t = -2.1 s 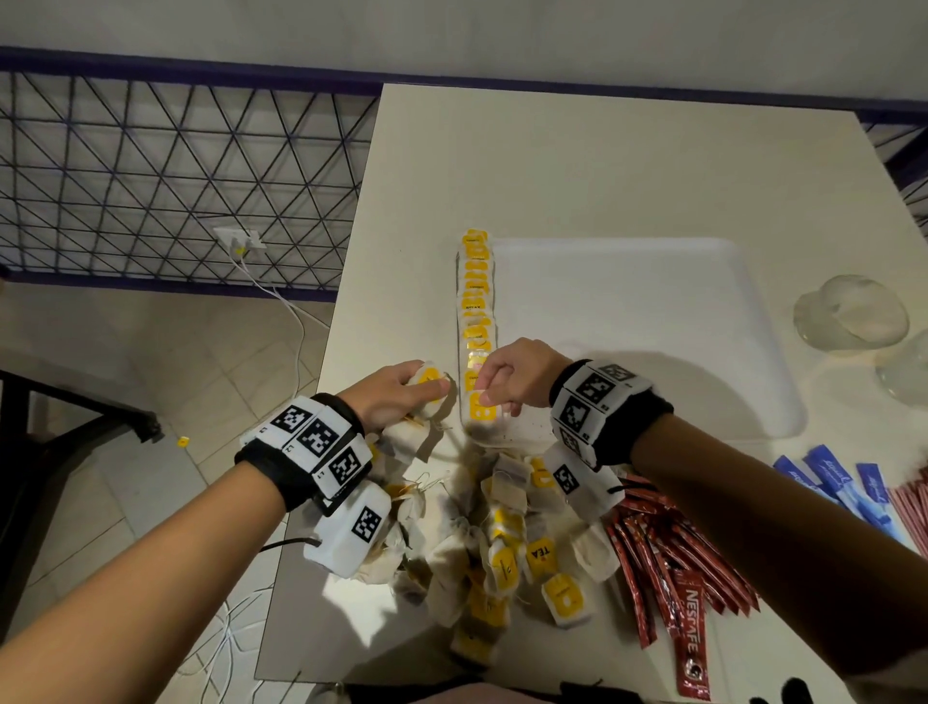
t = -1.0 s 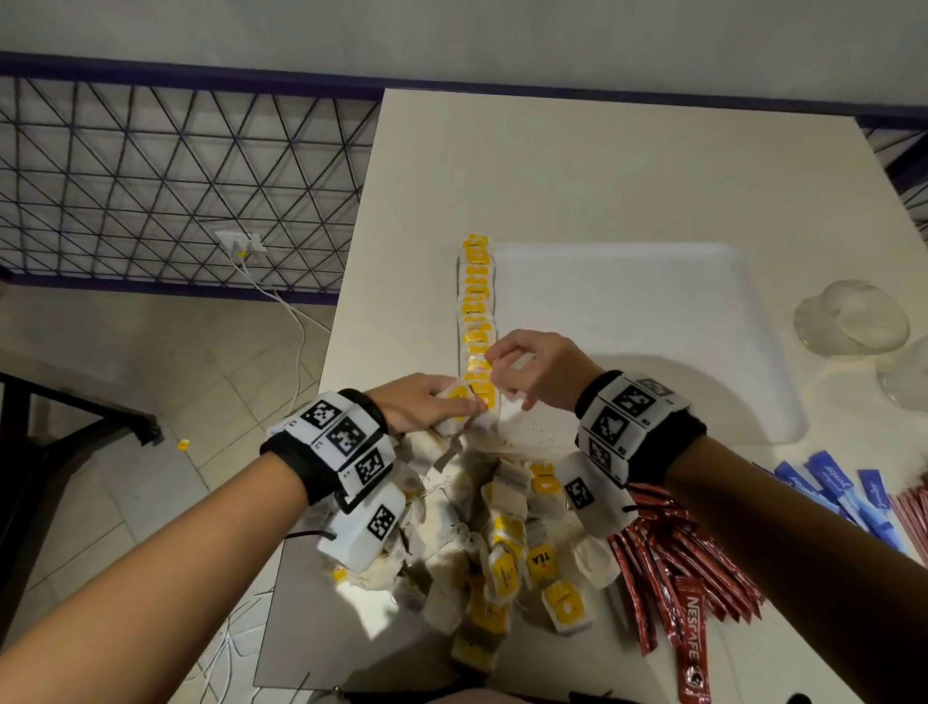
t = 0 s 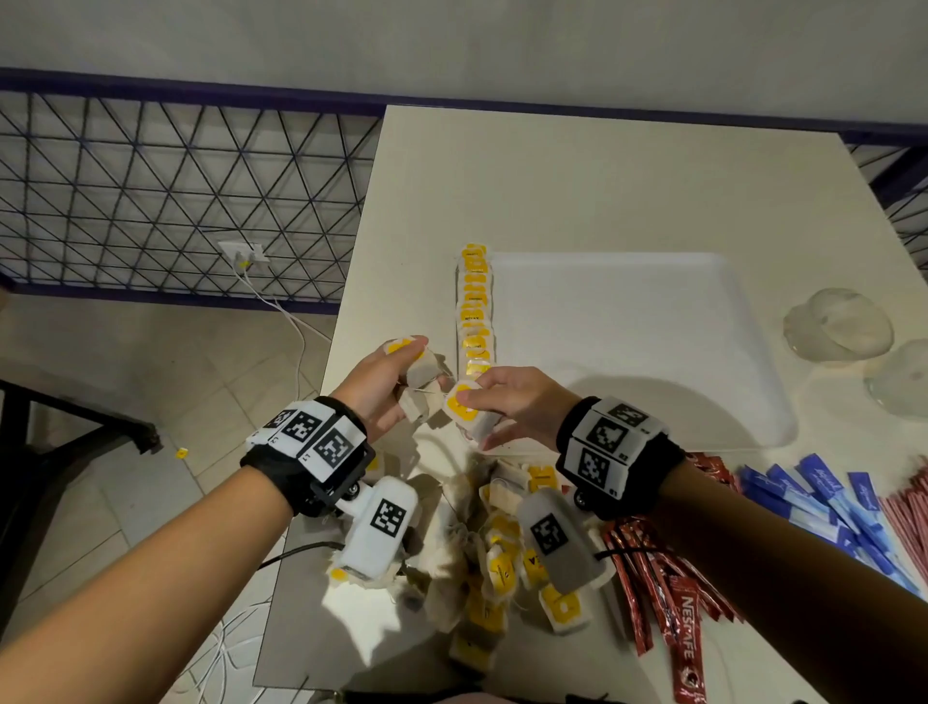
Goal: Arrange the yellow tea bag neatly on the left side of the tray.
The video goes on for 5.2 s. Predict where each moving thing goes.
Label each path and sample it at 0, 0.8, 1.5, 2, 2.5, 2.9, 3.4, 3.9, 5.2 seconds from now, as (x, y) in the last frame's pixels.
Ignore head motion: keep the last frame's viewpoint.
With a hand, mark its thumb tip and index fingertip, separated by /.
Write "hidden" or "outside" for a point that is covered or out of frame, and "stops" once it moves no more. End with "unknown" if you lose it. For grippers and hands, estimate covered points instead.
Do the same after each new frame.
yellow-tagged tea bag: (468, 411) (490, 417) (485, 407) (482, 420) (482, 418) (482, 416) (490, 421) (487, 418) (480, 421)
yellow-tagged tea bag: (413, 360) (448, 389) (429, 381) (447, 411) (431, 403) (458, 413) (445, 387) (447, 393) (437, 395)
left hand: (422, 340)/(428, 340) (482, 404)/(491, 397) (464, 382)/(464, 390) (471, 427)/(466, 433) (466, 418)/(450, 430) (490, 438)/(468, 426) (482, 405)/(486, 391) (481, 402)/(484, 397) (471, 403)/(445, 408)
right hand: (452, 397)/(462, 404) (490, 417)/(491, 417) (488, 399)/(489, 400) (485, 408)/(490, 402) (485, 408)/(489, 401) (484, 409)/(489, 403) (499, 410)/(503, 413) (494, 409)/(498, 410) (485, 394)/(484, 398)

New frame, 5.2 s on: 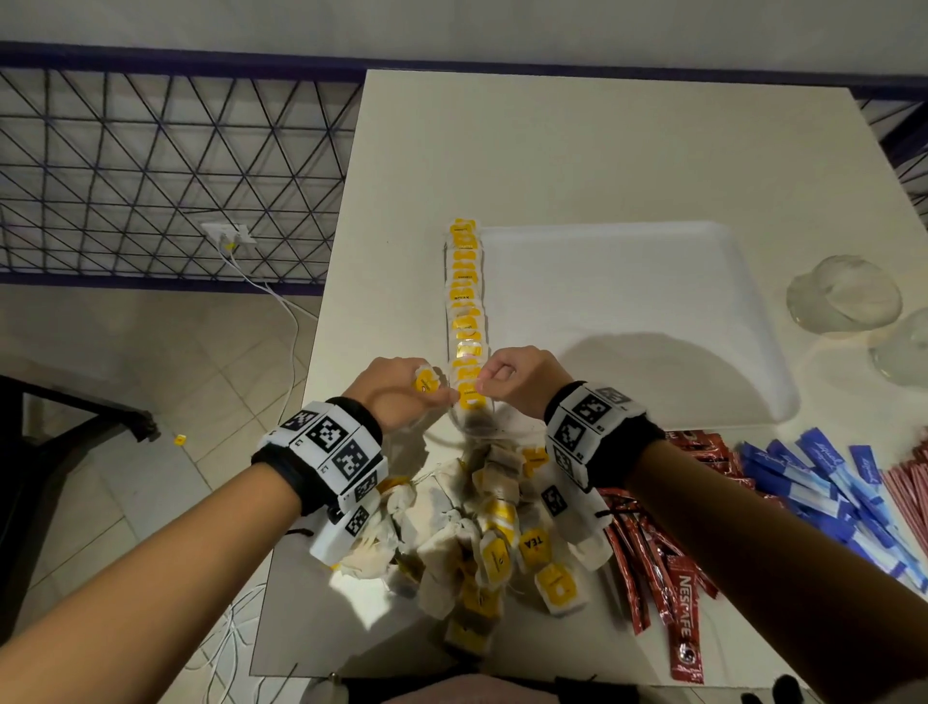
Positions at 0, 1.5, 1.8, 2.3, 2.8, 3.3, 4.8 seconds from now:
yellow-tagged tea bag: (426, 380) (440, 377) (437, 362) (443, 383) (455, 394) (484, 406) (475, 399)
yellow-tagged tea bag: hidden hidden hidden hidden hidden (416, 388) (445, 398)
left hand: (462, 387)/(435, 394) (481, 395)/(444, 393) (446, 307)/(460, 352) (451, 321)/(463, 366) (450, 330)/(449, 396) (454, 403)/(437, 399) (487, 418)/(455, 406)
right hand: (477, 377)/(476, 381) (491, 345)/(489, 335) (437, 388)/(450, 364) (452, 376)/(456, 369) (456, 373)/(465, 375) (494, 399)/(482, 389) (479, 387)/(479, 375)

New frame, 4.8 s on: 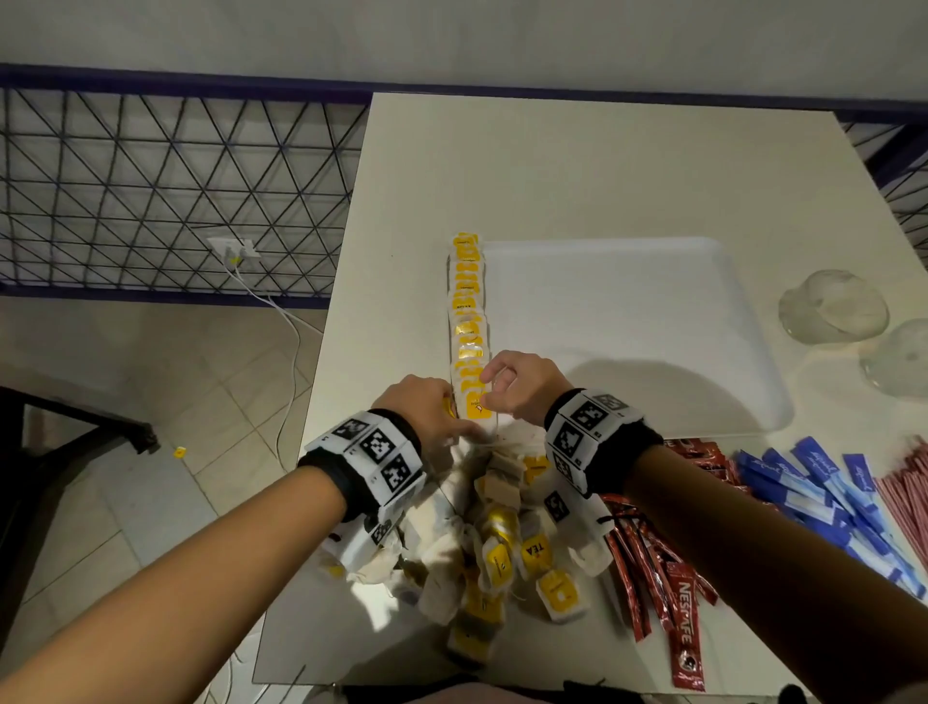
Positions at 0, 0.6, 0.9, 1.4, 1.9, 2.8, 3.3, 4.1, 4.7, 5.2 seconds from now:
yellow-tagged tea bag: (448, 406) (473, 299) (505, 280) (504, 294) (491, 307) (486, 292) (513, 268) (494, 253) (493, 234) (493, 234)
yellow-tagged tea bag: hidden hidden hidden (465, 318) (455, 325) (450, 329) (457, 280) (419, 260) (451, 244) (486, 237)
yellow-tagged tea bag: hidden hidden hidden hidden hidden hidden hidden (388, 298) (412, 291) (407, 298)
left hand: (489, 425)/(457, 414) (473, 256)/(479, 283) (483, 282)/(491, 278) (500, 271)/(491, 301) (492, 296)/(475, 307) (482, 290)/(473, 314) (469, 235)/(481, 265) (427, 230)/(432, 248) (427, 245)/(454, 231) (476, 254)/(475, 260)
right hand: (480, 395)/(480, 384) (463, 305)/(478, 297) (494, 292)/(505, 288) (501, 313)/(486, 282) (498, 297)/(494, 289) (493, 283)/(501, 279) (510, 261)/(514, 261) (494, 238)/(500, 238) (448, 237)/(458, 265) (488, 243)/(493, 239)

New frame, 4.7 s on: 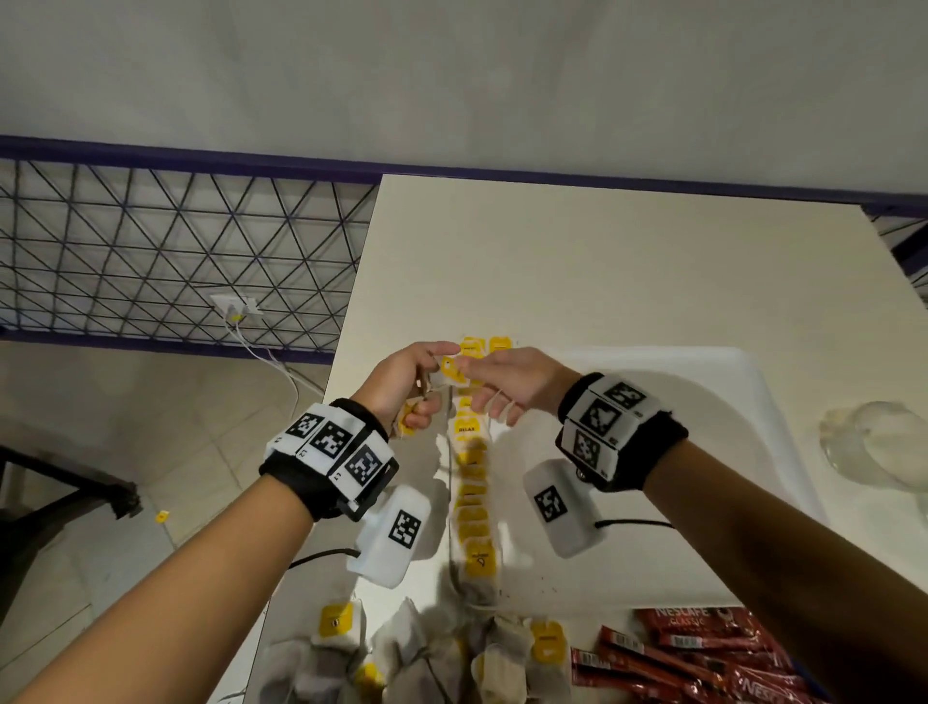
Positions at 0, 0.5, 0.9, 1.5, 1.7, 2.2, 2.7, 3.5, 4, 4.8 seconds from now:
yellow-tagged tea bag: (454, 370) (493, 375) (519, 374) (501, 358) stops
yellow-tagged tea bag: (409, 420) (402, 425) (397, 430) (390, 437) (394, 435) (426, 420) (479, 431) (495, 390) (510, 393) (504, 369)
left hand: (427, 366)/(459, 353) (482, 389)/(480, 398) (452, 389)/(466, 397) (434, 375)/(437, 380) (433, 371)/(438, 376) (417, 335)/(450, 363) (483, 408)/(492, 407) (475, 386)/(503, 380) (504, 383)/(503, 389) (504, 378)/(483, 361)
right hand: (451, 359)/(461, 387) (496, 377)/(501, 373) (519, 367)/(522, 359) (500, 355)/(510, 350) (500, 348)/(515, 345) (423, 439)/(445, 421) (501, 411)/(502, 416) (486, 400)/(489, 388) (508, 392)/(503, 396) (508, 356)/(514, 359)

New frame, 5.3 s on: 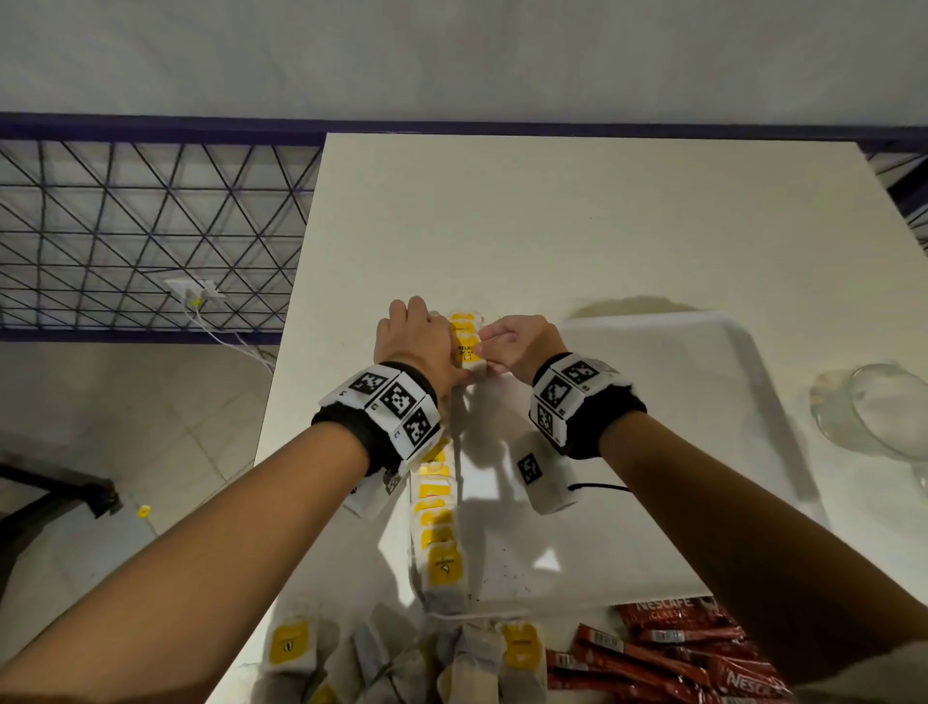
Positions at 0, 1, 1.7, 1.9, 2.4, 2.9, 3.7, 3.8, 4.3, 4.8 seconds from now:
yellow-tagged tea bag: hidden hidden (336, 688) (352, 682) (368, 674) (344, 624) (445, 516) (450, 504) (476, 464) (488, 480)
yellow-tagged tea bag: hidden hidden hidden hidden (329, 644) (324, 590) (314, 484) (334, 472) (401, 447) (422, 452)
yellow-tagged tea bag: hidden hidden hidden hidden hidden (379, 639) (337, 539) (347, 528) (423, 496) (434, 500)
left hand: (492, 365)/(444, 341) (344, 492)/(334, 493) (317, 675)/(271, 624) (341, 632)/(304, 603) (339, 593)/(324, 618) (349, 583)/(385, 613) (397, 484)/(346, 498) (414, 490)/(397, 474) (474, 469)/(447, 476) (488, 477)/(465, 483)
right hand: (474, 348)/(475, 340) (478, 445)/(465, 450) outside/(346, 629) (334, 689)/(354, 626) (378, 673)/(380, 656) (355, 664)/(360, 650) (429, 503)/(415, 461) (433, 499)/(411, 450) (476, 487)/(490, 502) (543, 420)/(533, 452)

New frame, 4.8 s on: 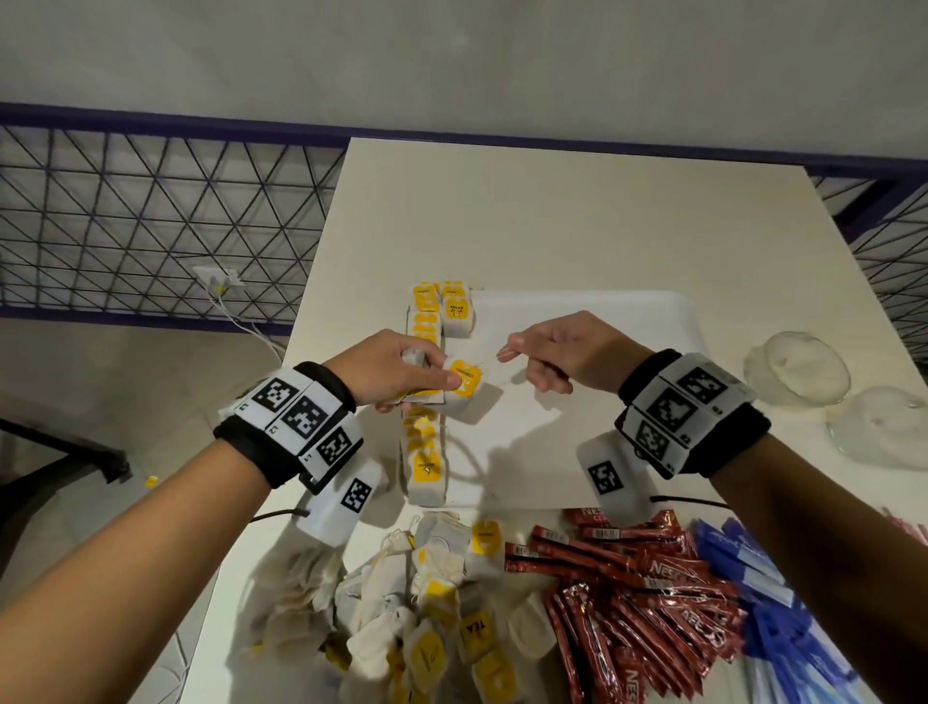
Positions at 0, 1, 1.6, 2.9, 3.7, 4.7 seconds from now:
yellow-tagged tea bag: (463, 380) (450, 343) (460, 343) (456, 318) stops
yellow-tagged tea bag: (413, 357) (394, 335) (383, 346) (417, 367) (458, 357) (458, 332)
yellow-tagged tea bag: (420, 395) (412, 368) (359, 358) (380, 389) (383, 395) (375, 382)
left hand: (463, 381)/(445, 382) (448, 340)/(434, 341) (390, 323)/(395, 329) (399, 378)/(418, 335) (420, 355)/(422, 358) (408, 346)/(409, 344)
right hand: (507, 337)/(499, 363) (461, 344)/(454, 332) (454, 326)/(463, 325) (417, 353)/(430, 358) (461, 343)/(463, 338) (460, 316)/(466, 318)

